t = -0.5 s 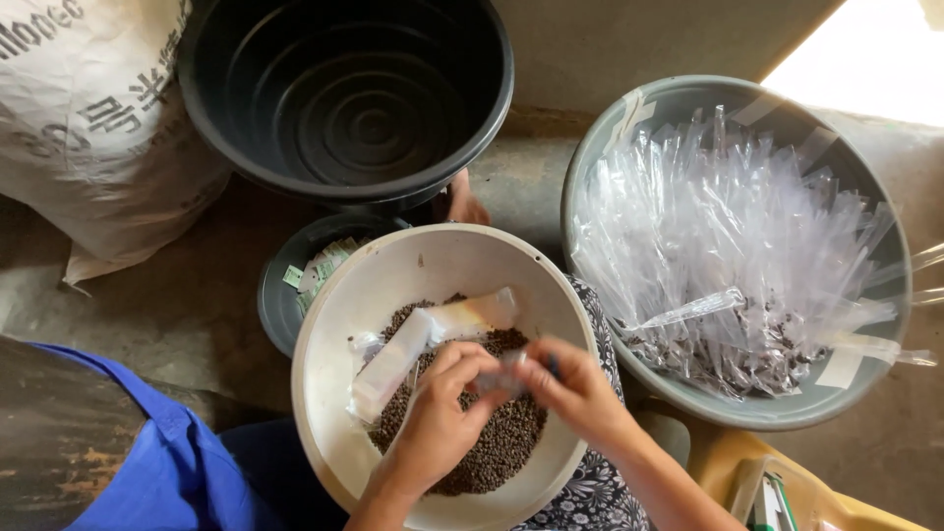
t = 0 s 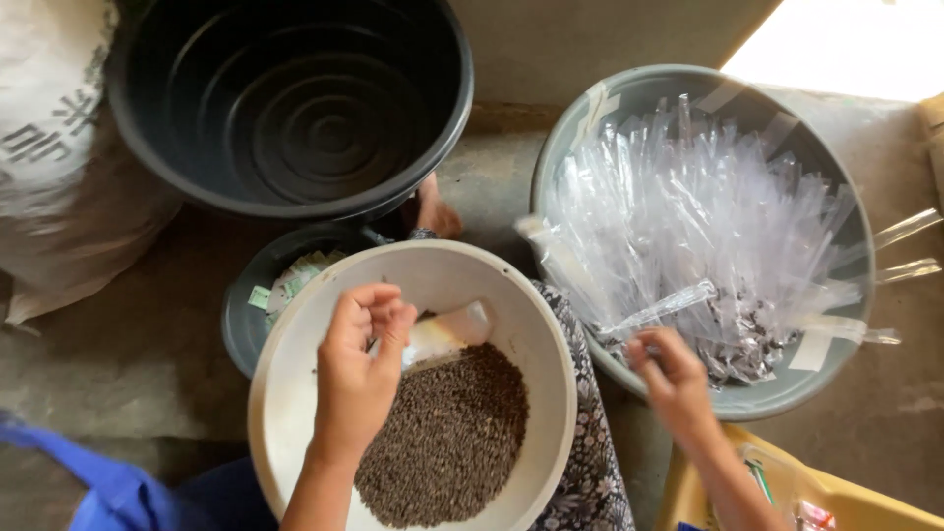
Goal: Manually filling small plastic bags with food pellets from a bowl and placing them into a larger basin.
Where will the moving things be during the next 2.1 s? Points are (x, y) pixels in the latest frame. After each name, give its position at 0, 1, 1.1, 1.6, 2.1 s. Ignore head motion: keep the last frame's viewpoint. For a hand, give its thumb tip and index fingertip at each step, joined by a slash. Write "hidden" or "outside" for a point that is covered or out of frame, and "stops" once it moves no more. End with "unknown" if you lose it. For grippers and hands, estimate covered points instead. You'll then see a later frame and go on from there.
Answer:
small clear plastic bag of pellets: (658, 311) (635, 294) hidden hidden hidden
left hand: (413, 317)/(401, 296) (384, 442)/(384, 418) (383, 428)/(386, 406) (486, 350)/(486, 348) (515, 370)/(529, 351)
right hand: (631, 352)/(629, 344) (572, 290)/(600, 257) (574, 302)/(605, 267) (615, 280)/(629, 269) (500, 350)/(490, 319)

